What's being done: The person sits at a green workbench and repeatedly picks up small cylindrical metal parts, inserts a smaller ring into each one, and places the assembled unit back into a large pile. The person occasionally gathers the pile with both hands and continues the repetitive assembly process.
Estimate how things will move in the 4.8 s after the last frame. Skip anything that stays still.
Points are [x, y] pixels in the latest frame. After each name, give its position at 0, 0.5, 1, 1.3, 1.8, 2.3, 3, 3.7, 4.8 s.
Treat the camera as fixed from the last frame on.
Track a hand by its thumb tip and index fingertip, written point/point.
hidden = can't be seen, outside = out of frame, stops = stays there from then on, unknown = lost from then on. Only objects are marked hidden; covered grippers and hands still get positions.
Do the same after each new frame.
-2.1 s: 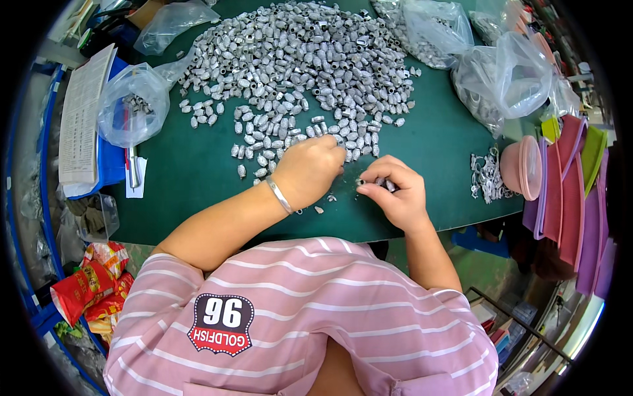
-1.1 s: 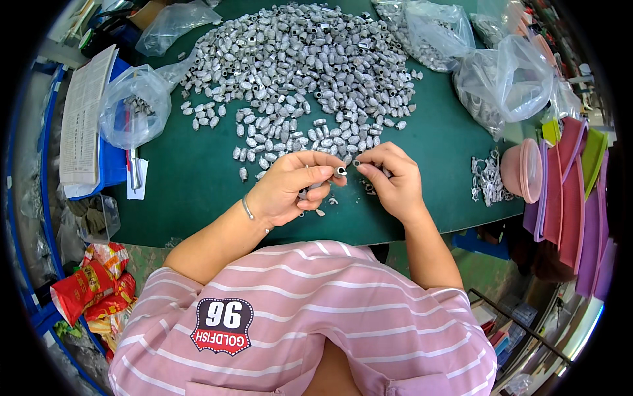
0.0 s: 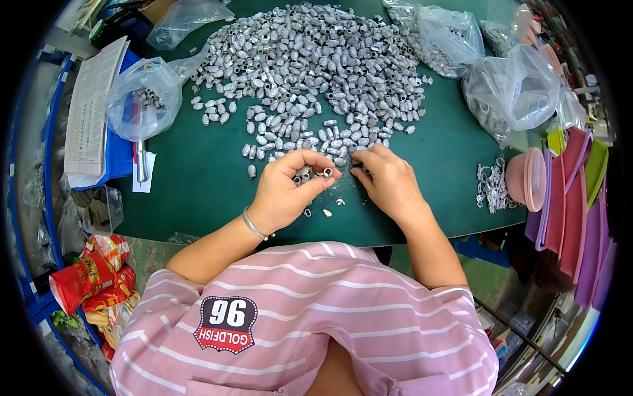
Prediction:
clear plastic bag of metal parts: [448, 41] [448, 41] [448, 41] [448, 41] [448, 41] [448, 41] [446, 44] [456, 27] [457, 35]
handful of gray metal beads: [364, 169] [376, 185] [369, 182] [362, 181] [440, 96] [478, 49] hidden hidden hidden
handful of gray metal beads: [309, 175] [312, 188] [305, 183] [302, 181] hidden hidden hidden hidden hidden
left hand: [330, 182]/[331, 166] [325, 171]/[336, 164] [312, 158]/[324, 165] [308, 154]/[318, 162] [366, 160]/[365, 158] [288, 154]/[291, 149] [291, 160]/[295, 157] [291, 166]/[291, 153] [327, 194]/[331, 183]
right hand: [359, 169]/[359, 161] [373, 167]/[361, 165] [368, 161]/[363, 160] [362, 160]/[356, 162] [359, 131]/[338, 131] [487, 44]/[483, 41] [465, 53]/[474, 55] [426, 69]/[430, 68] [354, 200]/[357, 182]

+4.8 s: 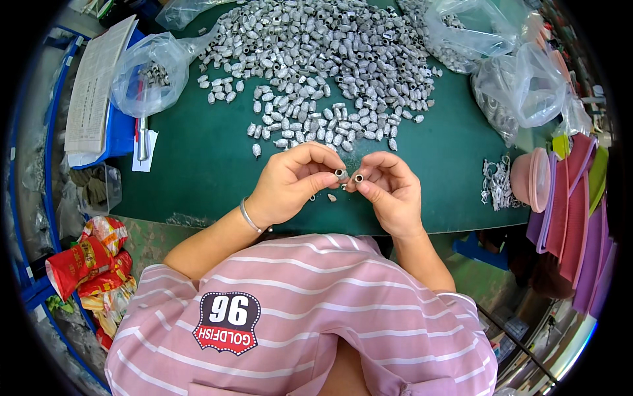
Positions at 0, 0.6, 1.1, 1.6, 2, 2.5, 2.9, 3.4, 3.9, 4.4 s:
handful of gray metal beads: [359, 178] [356, 159] [354, 147] [360, 156] [366, 164] [373, 174] [348, 164] [364, 181] [312, 164] [320, 175]
handful of gray metal beads: [340, 174] [335, 161] [327, 153] [321, 160] [295, 142] [343, 164] [317, 148] [316, 188] [275, 168] [260, 169]
left hand: [333, 177]/[338, 165] [319, 159]/[331, 153] [328, 162]/[324, 151] [329, 172]/[333, 160] [317, 146]/[321, 141] [339, 169]/[348, 159] [315, 151]/[321, 136] [313, 192]/[318, 182] [298, 177]/[291, 167] [275, 169]/[276, 167]
right hand: [361, 184]/[365, 166] [378, 162]/[366, 157] [350, 151]/[353, 145] [371, 166]/[374, 156] [375, 180]/[375, 172] [377, 180]/[372, 169] [350, 170]/[351, 158] [362, 187]/[357, 174] [320, 168]/[320, 161] [323, 177]/[319, 166]

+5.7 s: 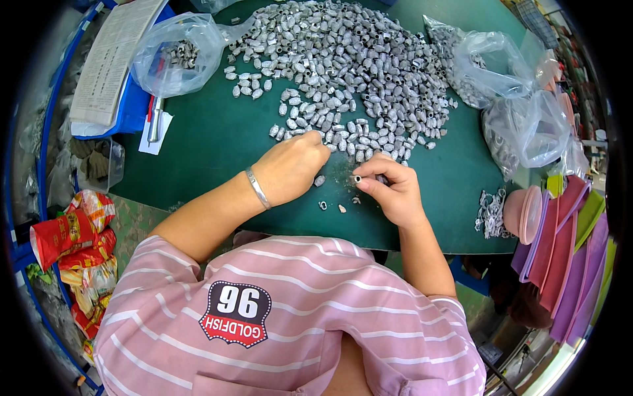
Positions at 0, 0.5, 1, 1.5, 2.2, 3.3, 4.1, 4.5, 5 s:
handful of gray metal beads: [371, 179] [359, 153] [353, 155] [370, 178] [322, 181] [342, 178] [352, 184] [356, 187] [326, 156]
handful of gray metal beads: hidden [327, 165] [311, 154] [303, 179] [310, 180] [297, 168] [297, 180] [290, 190] [296, 160]
left hand: [314, 168]/[322, 159] [332, 171]/[330, 159] [320, 158]/[324, 150] [314, 157]/[328, 153] [311, 186]/[309, 175] [299, 170]/[300, 159] [319, 190]/[320, 179] [299, 168]/[310, 168] [298, 163]/[296, 154]
right hand: [361, 184]/[359, 172] [352, 153]/[358, 148] [352, 160]/[357, 152] [372, 164]/[358, 159] [328, 186]/[325, 176] [327, 173]/[322, 165] [347, 180]/[338, 176] [357, 162]/[345, 166] [315, 155]/[319, 151]

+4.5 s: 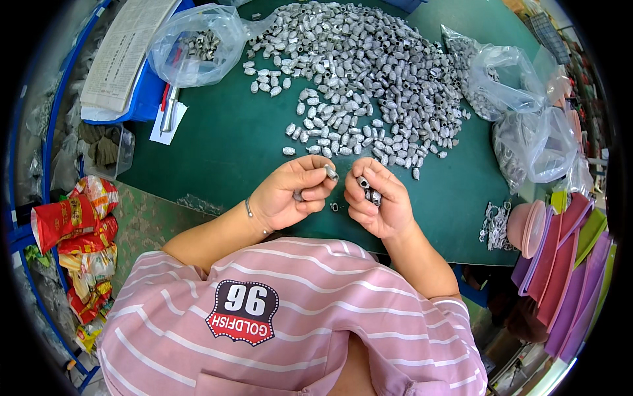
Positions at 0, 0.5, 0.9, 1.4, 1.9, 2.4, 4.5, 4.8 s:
handful of gray metal beads: [370, 191] [341, 158] [350, 168] [358, 187] [376, 162] [340, 153] [382, 162] [393, 167]
handful of gray metal beads: [305, 190] [311, 160] [306, 167] [303, 189] [287, 146] [313, 152] [316, 160] [321, 153]
left hand: [315, 169]/[326, 170] [313, 164]/[312, 155] [315, 176]/[317, 166] [322, 172]/[331, 167] [308, 152]/[311, 147] [314, 159]/[312, 149] [335, 166]/[337, 158] [337, 156]/[335, 150]
right hand: [372, 167]/[360, 170] [329, 157]/[334, 153] [339, 171]/[341, 162] [359, 170]/[344, 166] [354, 155]/[354, 160] [342, 159]/[350, 153] [363, 162]/[366, 154] [397, 155]/[387, 149]

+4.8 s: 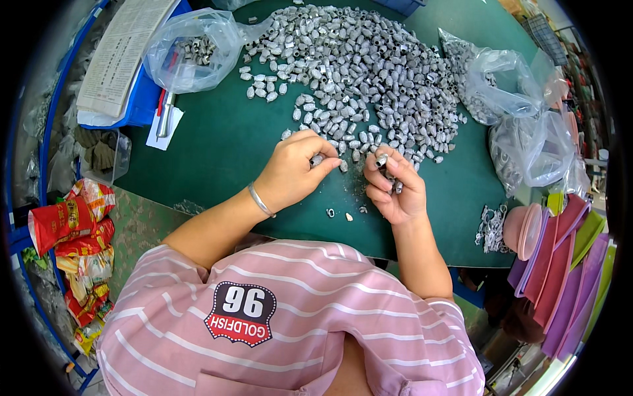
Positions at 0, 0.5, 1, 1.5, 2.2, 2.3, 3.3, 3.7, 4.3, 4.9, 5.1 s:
handful of gray metal beads: [389, 173] [390, 176] [353, 169] [376, 178] [369, 157] [365, 155] [365, 184] [354, 182] [511, 85] hidden hidden
handful of gray metal beads: [316, 159] [304, 149] [312, 158] [321, 169] [291, 158] [287, 154] [312, 180] [329, 159] hidden hidden hidden
left hand: [333, 162]/[331, 156] [323, 150]/[321, 144] [328, 150]/[331, 141] [341, 175]/[344, 162] [305, 142]/[320, 145] [298, 130]/[310, 136] [327, 159]/[336, 163] [358, 154]/[356, 155] [322, 149]/[330, 145] [318, 169]/[323, 148] [325, 173]/[325, 159]
right hand: [393, 161]/[383, 155] [393, 159]/[382, 149] [343, 172]/[347, 162] [354, 177]/[361, 169] [351, 154]/[358, 153] [348, 154]/[356, 151] [366, 165]/[352, 153] [366, 150]/[349, 147] [526, 83]/[521, 73] [382, 138]/[385, 134] [374, 147]/[376, 138]

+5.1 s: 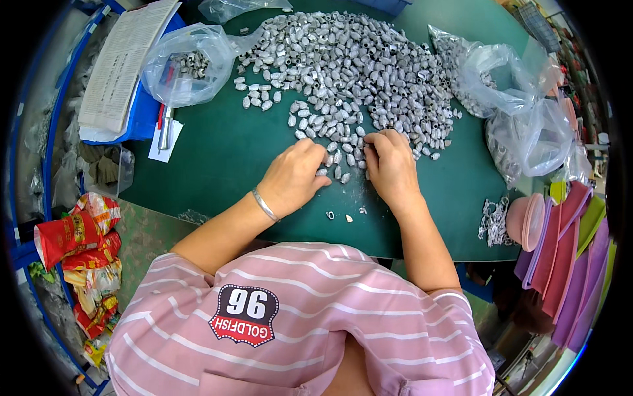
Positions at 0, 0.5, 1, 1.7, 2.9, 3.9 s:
handful of gray metal beads: hidden [359, 177] [361, 179] [365, 182] [372, 179] [377, 189]
handful of gray metal beads: hidden [344, 179] [341, 177] [338, 174] hidden [312, 157]
left hand: [324, 177]/[322, 163] [338, 182]/[343, 171] [316, 161]/[330, 158] [335, 178]/[339, 170] [343, 176]/[335, 170] [328, 159]/[328, 162]
right hand: [370, 148]/[371, 139] [365, 180]/[374, 152] [368, 181]/[365, 176] [353, 187]/[355, 177] [390, 170]/[370, 163] [388, 188]/[374, 180]

